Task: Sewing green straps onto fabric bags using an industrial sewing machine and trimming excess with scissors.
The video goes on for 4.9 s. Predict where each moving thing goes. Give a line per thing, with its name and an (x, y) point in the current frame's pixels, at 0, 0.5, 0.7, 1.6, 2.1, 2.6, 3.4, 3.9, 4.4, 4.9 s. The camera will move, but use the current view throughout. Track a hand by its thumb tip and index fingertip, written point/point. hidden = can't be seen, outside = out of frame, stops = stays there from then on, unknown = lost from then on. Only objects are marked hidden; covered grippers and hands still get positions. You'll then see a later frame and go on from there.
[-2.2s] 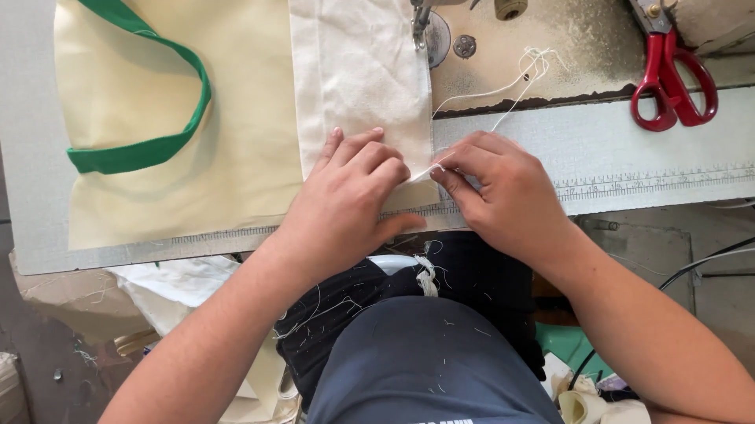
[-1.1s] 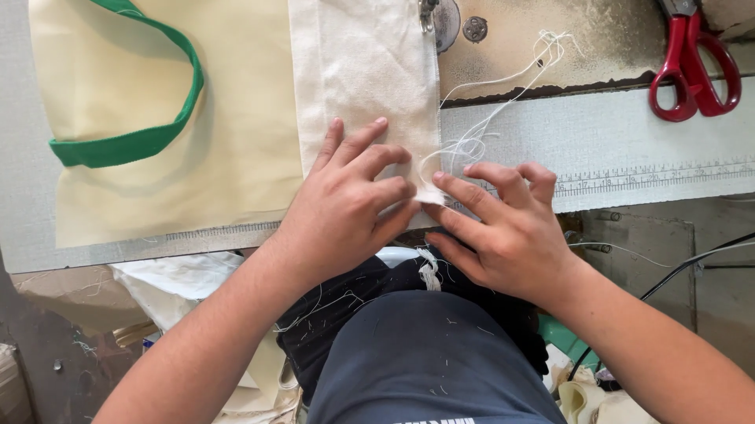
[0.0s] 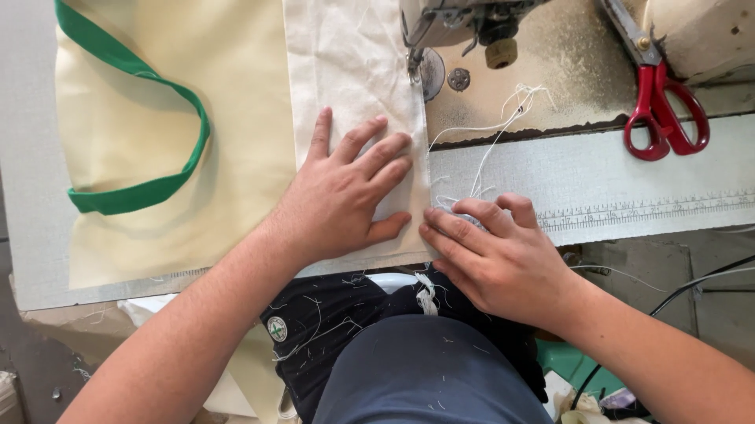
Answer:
cream fabric bag with green straps: (248, 124) (245, 105) (243, 110) (281, 93) (285, 89) (278, 97) (263, 109) (246, 106) (272, 107) (240, 102)
left hand: (411, 217)/(404, 161) (413, 222)/(410, 162) (400, 205)/(399, 148) (349, 183)/(340, 126) (353, 183)/(342, 130) (355, 184)/(341, 135) (365, 192)/(343, 127) (364, 196)/(346, 133) (363, 190)/(350, 122) (408, 182)/(407, 130)
right hand: (433, 258)/(423, 229) (443, 258)/(425, 231) (444, 257)/(424, 232) (464, 244)/(442, 216) (447, 212)/(445, 206) (428, 237)/(426, 220) (432, 259)/(425, 242) (432, 272)/(426, 248) (438, 234)/(425, 221) (433, 246)/(416, 235)

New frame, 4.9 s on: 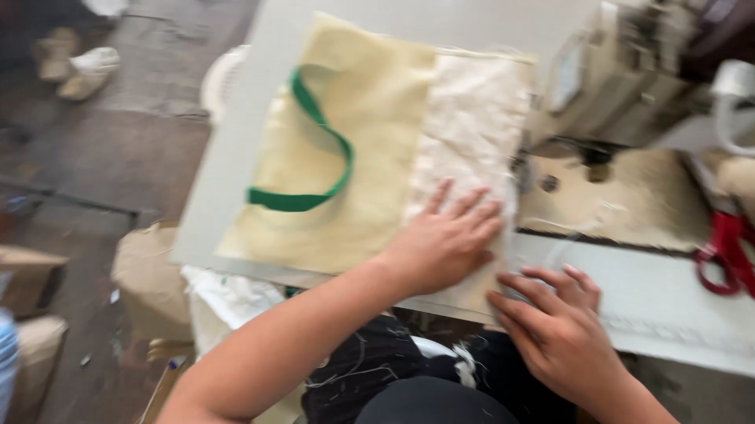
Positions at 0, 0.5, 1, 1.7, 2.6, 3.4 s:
cream fabric bag with green straps: (383, 163) (390, 152) (394, 134) (397, 128) (398, 135) (408, 102)
left hand: (492, 255)/(501, 215) (493, 281)/(502, 233) (496, 267)/(506, 214) (499, 245)/(508, 191) (494, 239)/(509, 194) (506, 191)/(511, 147)
right hand: (503, 315)/(490, 301) (512, 315)/(501, 288) (514, 288)/(505, 264) (508, 269)/(511, 240) (519, 260)/(506, 243) (519, 223)/(508, 193)

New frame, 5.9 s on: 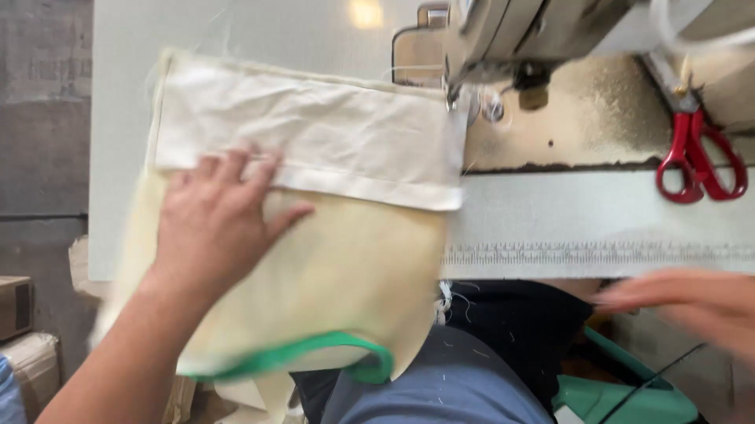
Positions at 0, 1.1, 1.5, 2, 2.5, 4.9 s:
cream fabric bag with green straps: (295, 218) (306, 225) (306, 220) (313, 219) (311, 200) (294, 129)
left hand: (314, 222)/(269, 185) (401, 152)/(403, 148) (447, 182)/(444, 133) (453, 204)/(443, 135) (449, 188)/(439, 118) (437, 97)/(416, 19)

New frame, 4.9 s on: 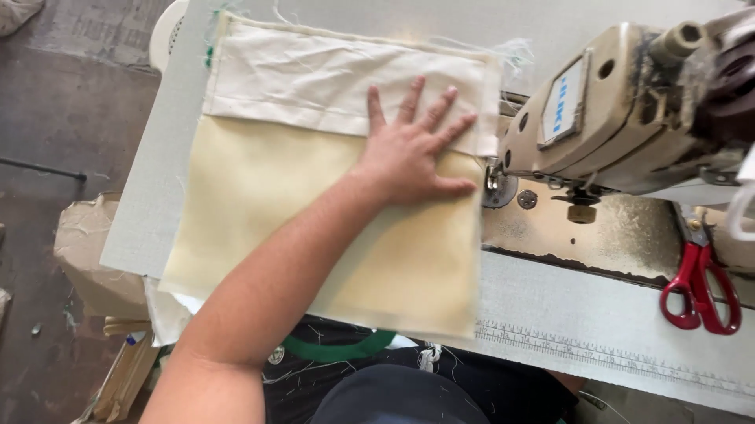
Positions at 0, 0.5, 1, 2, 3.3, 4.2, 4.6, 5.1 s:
cream fabric bag with green straps: (336, 177) (281, 126) (268, 166) (274, 196) (259, 216) (270, 228) (276, 247) (273, 252)
red-handled scissors: (697, 257) (697, 257) (697, 257) hidden (585, 404) outside outside (487, 422)
left hand: (477, 186)/(472, 111) (411, 105)/(394, 37) (399, 135)/(376, 65) (458, 237)/(467, 175) (408, 227)/(381, 146) (413, 268)/(378, 166) (415, 305)/(375, 199) (415, 306)/(374, 200)

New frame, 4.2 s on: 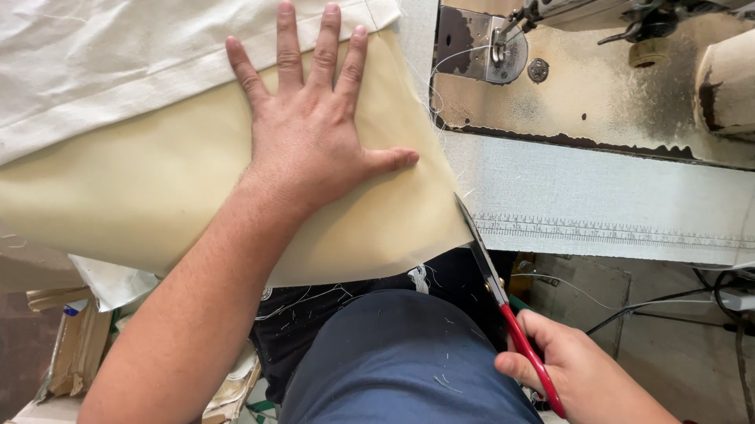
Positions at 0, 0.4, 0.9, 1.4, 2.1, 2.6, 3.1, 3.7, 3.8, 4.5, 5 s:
cream fabric bag with green straps: (224, 124) (238, 150) (235, 157) (233, 166) (233, 182) (231, 204) (233, 211) (228, 208) (230, 204) (225, 197) (219, 199)
red-handled scissors: (507, 312) (515, 325) (509, 308) (503, 304) (489, 286) (477, 278) (470, 269) (468, 258) (469, 250) (438, 186) (423, 151)
left hand: (421, 157)/(360, 22) (425, 201)/(363, 71) (427, 201)/(362, 72) (442, 224)/(371, 98) (430, 201)/(362, 75) (397, 192)/(352, 68) (403, 213)/(355, 86) (402, 210)/(346, 81) (404, 212)/(343, 78) (400, 210)/(341, 75) (397, 209)/(342, 75)
right hand: (493, 358)/(528, 364) (504, 378)/(536, 375) (499, 362)/(526, 358) (497, 355)/(524, 354) (478, 337)/(517, 341) (474, 330)/(491, 327) (466, 326)/(490, 320) (467, 313)/(479, 313) (465, 302)/(464, 294) (430, 244)/(438, 242) (420, 208)/(443, 215)

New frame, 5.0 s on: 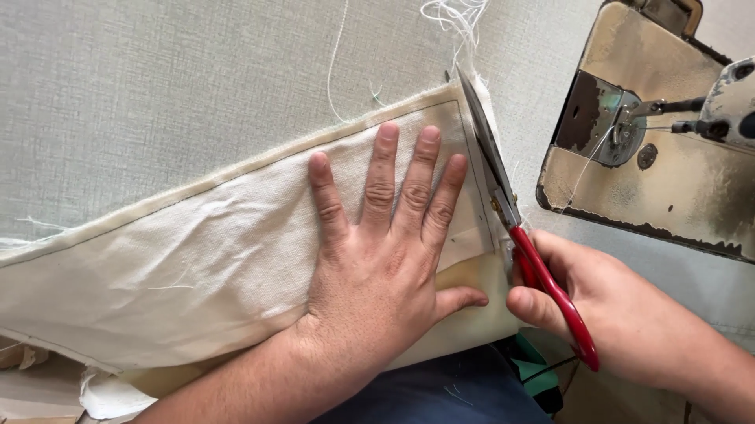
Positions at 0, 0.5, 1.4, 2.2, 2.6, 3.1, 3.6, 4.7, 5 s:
cream fabric bag with green straps: (289, 265) (140, 197) (178, 150) (168, 183) (152, 214) outside outside (269, 277) (292, 281)
red-handled scissors: (517, 232) (599, 278) (589, 336) (580, 290) (696, 234) outside outside (655, 311) (526, 397)
left hand: (490, 303)/(467, 151) (397, 312)/(443, 164) (392, 133)/outside (346, 225)/(319, 59) (322, 311)/(338, 225) outside unknown
right hand: (501, 293)/(517, 295) (611, 334)/(614, 323) (579, 373)/(564, 362) (560, 319)/(561, 319) (645, 254)/(665, 268) (506, 401)/(556, 262) outside (644, 332)/(626, 351) outside

